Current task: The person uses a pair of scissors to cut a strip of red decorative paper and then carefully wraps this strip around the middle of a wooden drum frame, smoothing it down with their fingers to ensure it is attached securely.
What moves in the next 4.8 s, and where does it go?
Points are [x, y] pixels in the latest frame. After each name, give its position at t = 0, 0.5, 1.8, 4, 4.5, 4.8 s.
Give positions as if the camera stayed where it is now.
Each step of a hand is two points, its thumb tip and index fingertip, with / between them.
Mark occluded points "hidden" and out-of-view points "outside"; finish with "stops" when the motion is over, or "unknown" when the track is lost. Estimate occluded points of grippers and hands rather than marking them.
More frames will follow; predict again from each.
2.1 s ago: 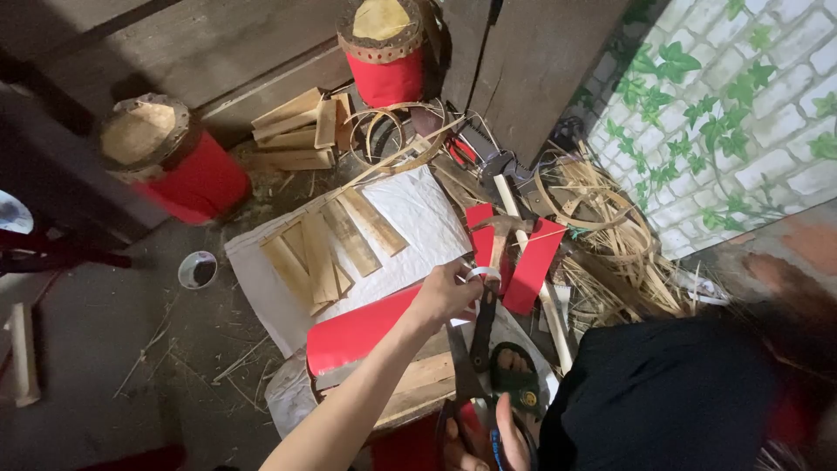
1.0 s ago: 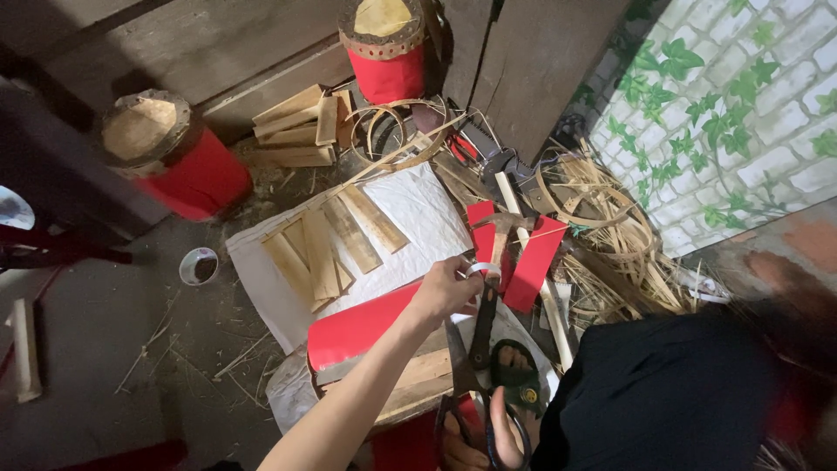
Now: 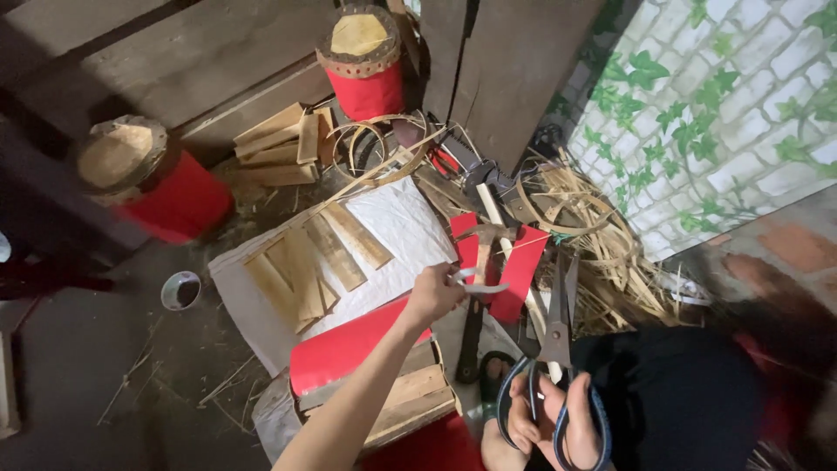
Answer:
large black-handled scissors: [556, 348] [555, 346] [466, 316] hidden hidden hidden
white tape roll with loose end: [468, 280] [521, 284] hidden [493, 335] [503, 338] [505, 337]
left hand: [461, 292]/[461, 281] [496, 278]/[484, 231] [446, 397]/[449, 394] [488, 343]/[485, 344] [494, 344]/[494, 346] [495, 345]/[499, 338]
right hand: [585, 377]/[513, 397] [567, 375]/[511, 390] [469, 339]/[468, 319] unknown

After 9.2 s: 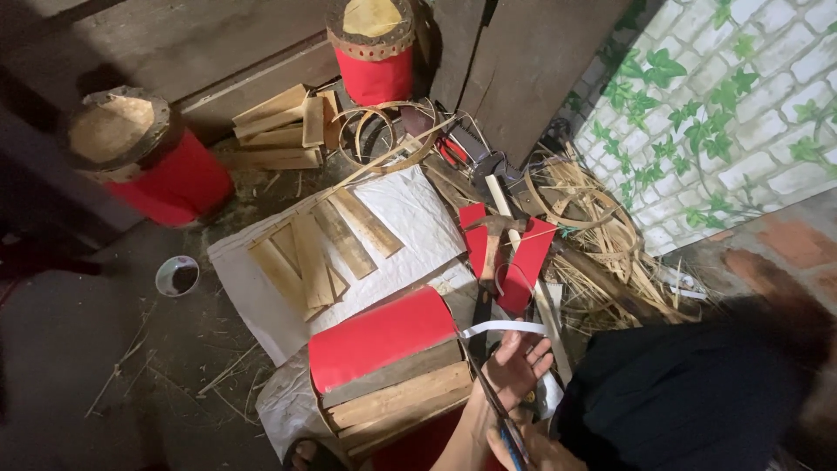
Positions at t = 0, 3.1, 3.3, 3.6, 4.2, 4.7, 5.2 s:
large black-handled scissors: [494, 403] hidden [500, 401] [501, 400] [511, 394] [516, 395] [520, 387]
white tape roll with loose end: [526, 327] [542, 347] stops
left hand: [517, 335]/[526, 328] [539, 347]/[540, 353] [538, 349]/[544, 351] [537, 349]/[541, 353] [536, 348]/[545, 348] [536, 348]/[536, 352] [536, 345]/[533, 351]

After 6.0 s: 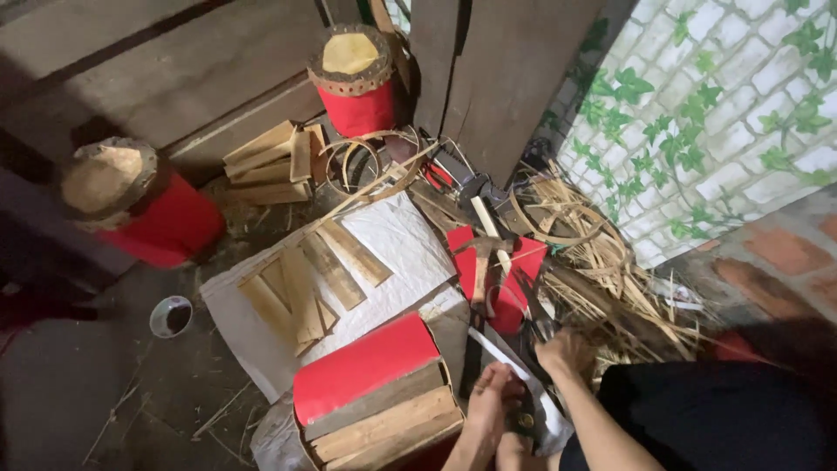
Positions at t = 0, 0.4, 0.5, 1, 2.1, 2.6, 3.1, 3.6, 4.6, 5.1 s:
large black-handled scissors: [539, 321] [533, 344] stops
white tape roll with loose end: [521, 373] [521, 371] [523, 371] [514, 313] [542, 312] stops
left hand: [508, 366]/[507, 373] [510, 364]/[513, 370] [511, 362]/[516, 367] [518, 381]/[515, 373] [393, 400]/[393, 379] [414, 391]/[412, 360] [444, 401]/[417, 365] [443, 398]/[417, 361] [439, 401]/[418, 362] [422, 408]/[415, 360]
right hand: [537, 344]/[561, 340] [520, 316]/[519, 325] [500, 329]/[498, 339] [510, 329]/[511, 323] [429, 357]/[438, 331] [430, 355]/[439, 337] [431, 358]/[438, 335] [440, 354]/[442, 336] [438, 358]/[440, 345] [441, 380]/[438, 361]

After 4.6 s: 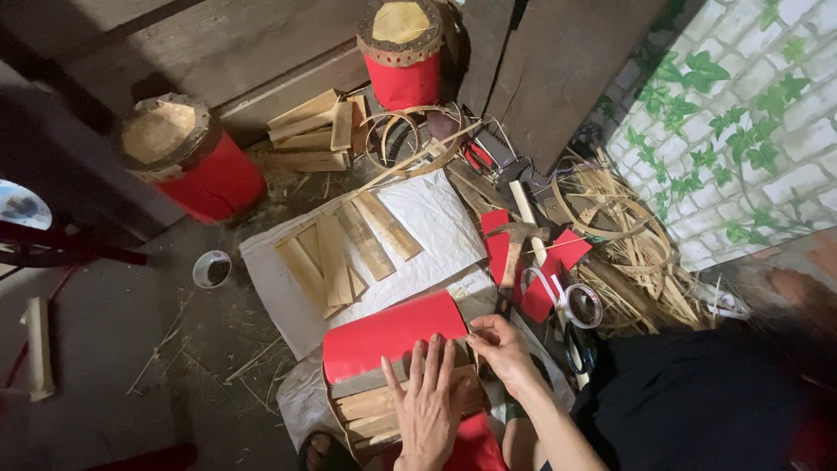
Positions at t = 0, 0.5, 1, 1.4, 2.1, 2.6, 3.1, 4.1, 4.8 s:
left hand: [469, 381]/[452, 340] [451, 385]/[449, 338] [452, 382]/[451, 339] [449, 389]/[451, 340] [447, 394]/[451, 341] [454, 388]/[450, 340] [470, 384]/[452, 342] [464, 378]/[448, 341] [435, 384]/[424, 344]
right hand: [469, 339]/[471, 327] [471, 361]/[470, 342] [468, 367]/[464, 338] [459, 363]/[464, 344] [464, 376]/[469, 349] [473, 370]/[468, 339] [461, 335]/[468, 331] [461, 342]/[469, 330] [463, 343]/[470, 330]

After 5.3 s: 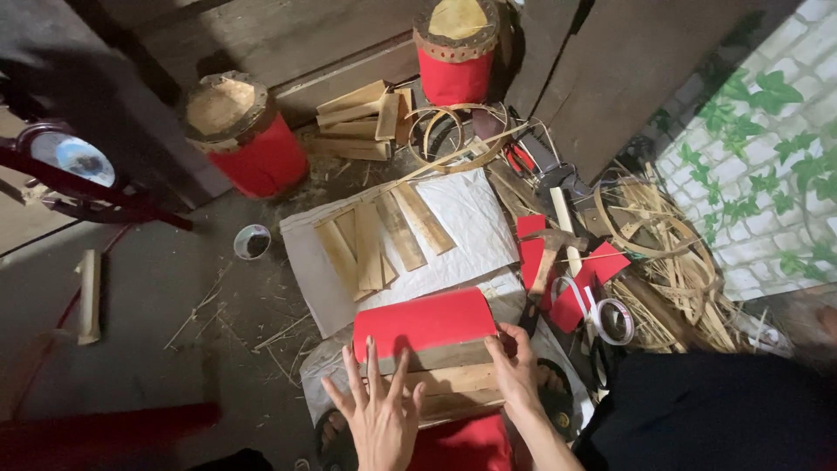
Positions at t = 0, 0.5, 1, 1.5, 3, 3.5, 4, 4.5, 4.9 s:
left hand: [424, 387]/[405, 346] [416, 395]/[389, 356] [392, 381]/[390, 359] [396, 351]/[327, 337] [386, 351]/[341, 335] [388, 351]/[341, 335] [387, 352]/[338, 337] [383, 352]/[345, 335] [385, 355]/[351, 334]
right hand: [490, 339]/[498, 329] [489, 339]/[498, 330] [489, 340]/[499, 330] [490, 341]/[500, 331] [495, 335]/[513, 316] [471, 342]/[513, 308] [477, 342]/[502, 305] [491, 331]/[512, 302] [400, 407]/[388, 349]

